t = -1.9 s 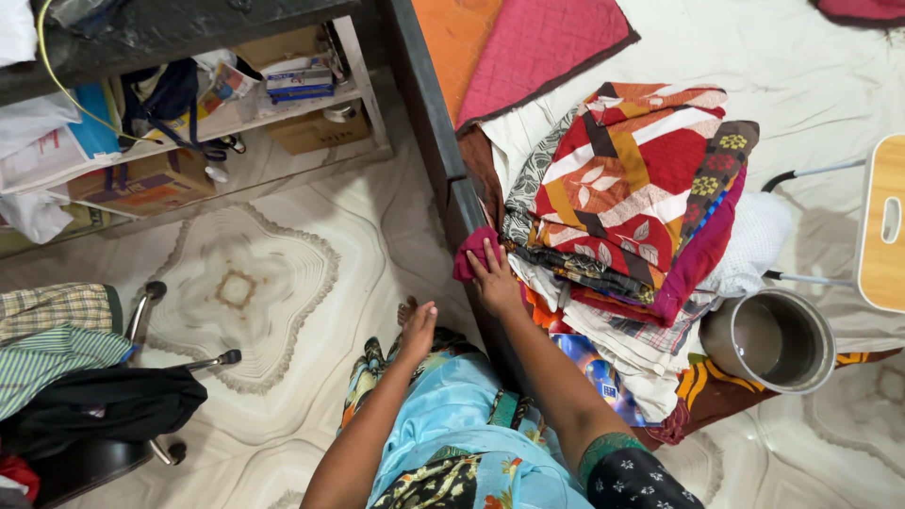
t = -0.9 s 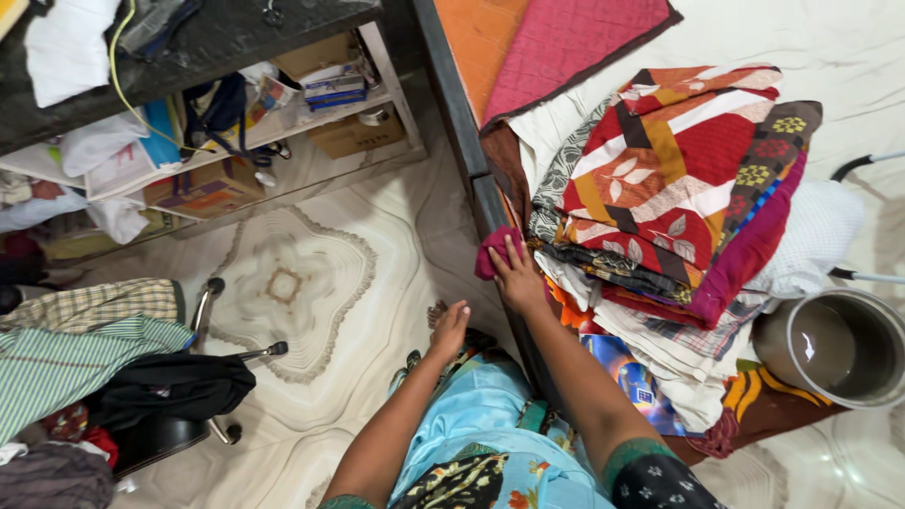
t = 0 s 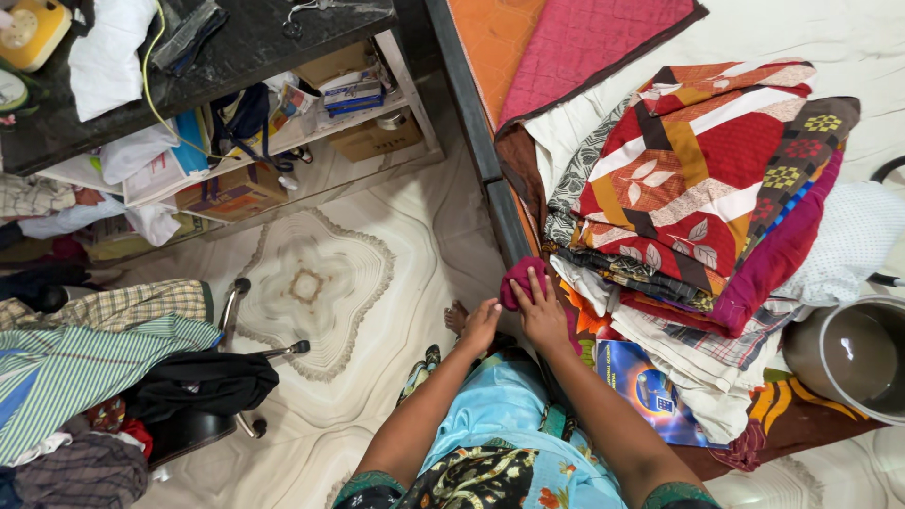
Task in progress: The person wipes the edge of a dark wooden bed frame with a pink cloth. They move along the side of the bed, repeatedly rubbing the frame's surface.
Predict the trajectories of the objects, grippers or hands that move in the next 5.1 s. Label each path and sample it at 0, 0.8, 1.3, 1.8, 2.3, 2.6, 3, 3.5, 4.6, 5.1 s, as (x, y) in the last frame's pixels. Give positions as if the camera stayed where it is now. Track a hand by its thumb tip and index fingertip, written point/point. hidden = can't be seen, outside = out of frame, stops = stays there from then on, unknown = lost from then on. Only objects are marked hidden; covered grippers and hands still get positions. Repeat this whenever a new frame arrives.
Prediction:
pink cloth: (522, 280) (525, 288) (545, 282) (540, 297) (522, 292) (538, 284) (524, 280) (511, 221) (490, 147) (465, 99)
left hand: (499, 305)/(495, 298) (499, 309)/(494, 301) (509, 316)/(521, 320) (510, 317)/(504, 301) (481, 322)/(478, 311) (484, 318)/(482, 308) (495, 310)/(493, 301) (489, 282)/(487, 276) (448, 197)/(450, 194) (424, 117)/(425, 107)
right hand: (522, 310)/(512, 281) (531, 308)/(527, 283) (580, 276)/(561, 259) (553, 299)/(555, 278) (526, 321)/(523, 295) (555, 279)/(553, 255) (514, 314)/(519, 285) (501, 255)/(505, 221) (480, 179)/(486, 148) (455, 123)/(465, 92)

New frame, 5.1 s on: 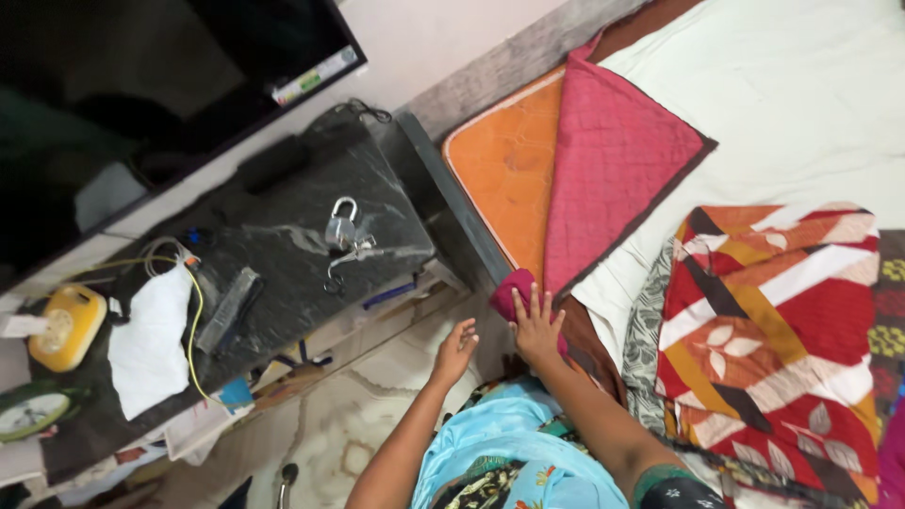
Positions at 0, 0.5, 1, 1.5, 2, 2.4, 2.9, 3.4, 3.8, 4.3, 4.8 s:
pink cloth: (516, 296) (503, 292) (481, 260) (417, 173) (408, 152) (438, 206) (474, 255) (445, 191) (415, 161) (405, 164) (416, 170)
left hand: (478, 336)/(474, 317) (451, 264)/(457, 252) (449, 223)/(439, 216) (431, 198)/(430, 184) (429, 197)/(423, 176) (426, 204)/(424, 183) (426, 185)/(395, 177) (429, 178)/(403, 160) (429, 181)/(408, 163) (433, 174)/(405, 162) (435, 171)/(401, 162)
right hand: (510, 323)/(516, 291) (497, 320)/(499, 288) (472, 286)/(476, 255) (410, 197)/(409, 167) (402, 172)/(390, 156) (440, 224)/(437, 203) (478, 268)/(477, 255) (457, 187)/(450, 184) (415, 157)/(415, 153) (411, 166)/(405, 161) (422, 167)/(416, 165)

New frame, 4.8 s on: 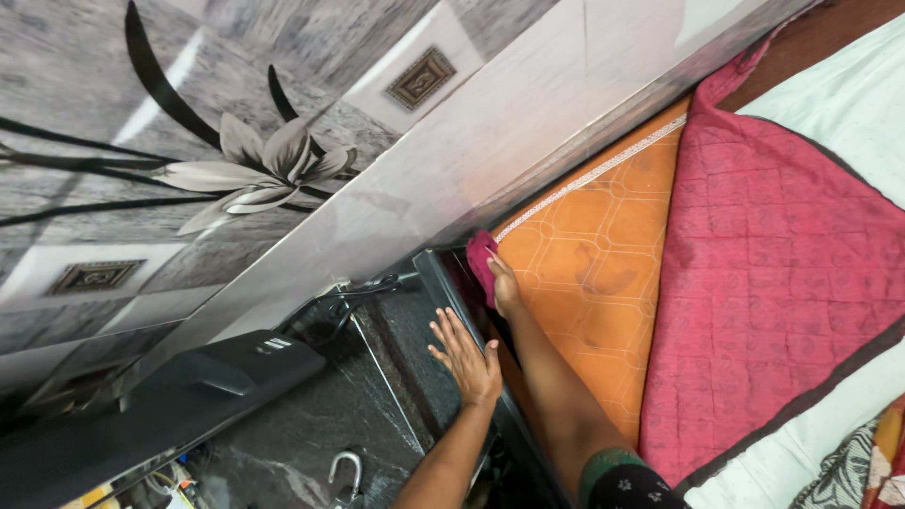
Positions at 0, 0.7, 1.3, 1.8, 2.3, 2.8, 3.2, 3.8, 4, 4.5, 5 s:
pink cloth: (482, 260) (501, 281) (449, 256) (512, 333) (457, 287) (463, 278) (463, 251) (478, 293) (495, 330) (483, 316) (500, 338)
right hand: (490, 257)/(483, 247) (532, 266)/(506, 258) (453, 270)/(445, 257) (523, 312)/(508, 305) (470, 314)/(462, 291) (471, 301)/(466, 282) (452, 252)/(458, 244) (481, 304)/(480, 312) (498, 341)/(489, 331) (483, 306)/(480, 301) (508, 316)/(490, 312)

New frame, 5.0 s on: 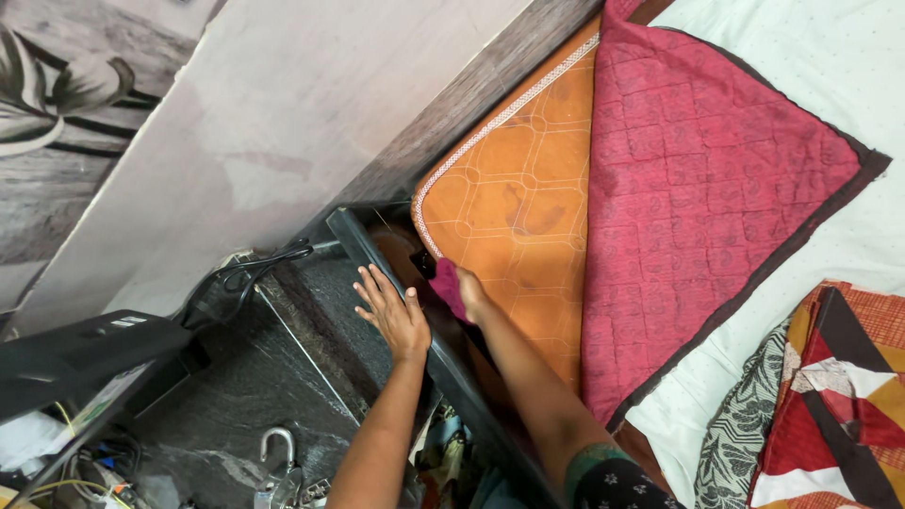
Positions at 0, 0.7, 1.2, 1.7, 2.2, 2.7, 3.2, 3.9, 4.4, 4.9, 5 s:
pink cloth: (448, 287) (471, 306) (526, 313) (573, 358) (576, 362) (580, 373) (574, 365) (589, 367) (607, 390) (596, 378) (597, 377)
left hand: (412, 283)/(370, 266) (415, 286)/(375, 268) (416, 279)/(388, 254) (462, 288)/(446, 257) (466, 291)/(452, 274) (393, 309)/(377, 316) (475, 280)/(448, 255) (470, 299)/(460, 283) (481, 294)/(473, 294) (547, 276)/(546, 272) (545, 280)/(545, 277)
right hand: (454, 265)/(435, 262) (486, 279)/(466, 286) (568, 284)/(524, 280) (605, 334)/(574, 331) (602, 339)/(577, 337) (606, 348)/(587, 344) (592, 339)/(570, 341) (614, 347)/(594, 347) (628, 370)/(606, 369) (616, 357)/(597, 359) (619, 358)/(598, 358)

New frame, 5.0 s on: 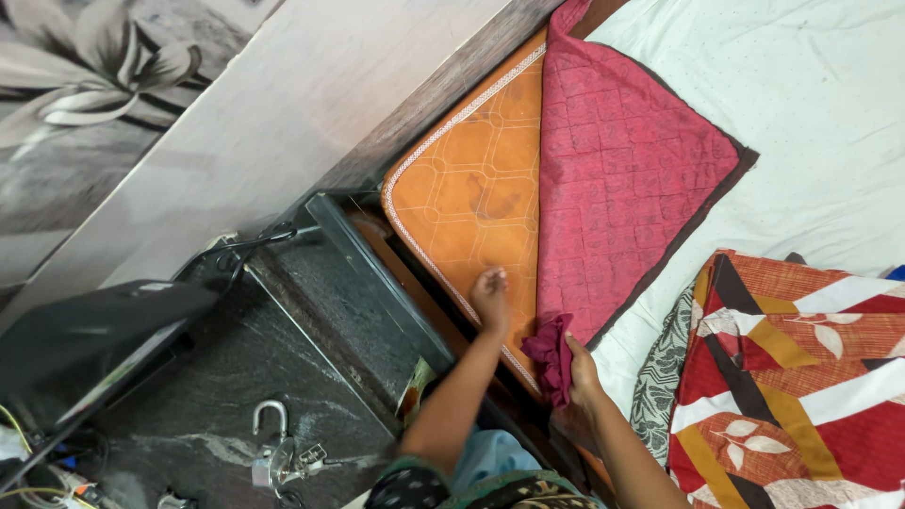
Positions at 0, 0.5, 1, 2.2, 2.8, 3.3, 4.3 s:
pink cloth: (550, 355) (560, 369) (575, 377) (597, 392) (588, 399) (574, 388) (379, 237)
left hand: (502, 269)/(501, 267) (380, 293)/(383, 281) (428, 312)/(401, 288) (456, 359)/(445, 354) (429, 376)/(410, 365) (446, 361)/(415, 330) (350, 216)/(302, 197)
right hand: (568, 335)/(550, 338) (577, 346)/(557, 349) (597, 354)/(576, 355) (623, 373)/(601, 367) (610, 377)/(589, 376) (605, 372)/(578, 362) (379, 226)/(371, 238)

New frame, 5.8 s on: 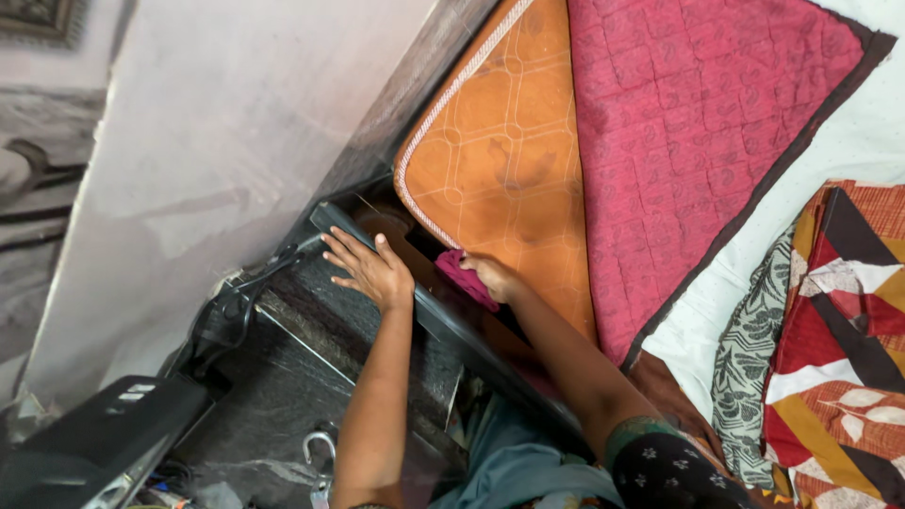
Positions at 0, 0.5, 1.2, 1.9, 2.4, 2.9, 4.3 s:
pink cloth: (464, 277) (532, 333) (585, 406) (570, 396) (533, 349) (561, 381) (596, 396)
left hand: (379, 230)/(331, 228) (411, 249)/(356, 249) (499, 312)/(456, 284) (502, 318)/(463, 289) (504, 316)/(466, 288) (504, 315)/(469, 289) (512, 313)/(476, 288)
right hand: (462, 264)/(453, 266) (528, 320)/(520, 320) (591, 414)/(589, 415) (544, 381)/(543, 378) (535, 358)/(535, 344) (556, 378)/(566, 371) (575, 393)/(574, 389)

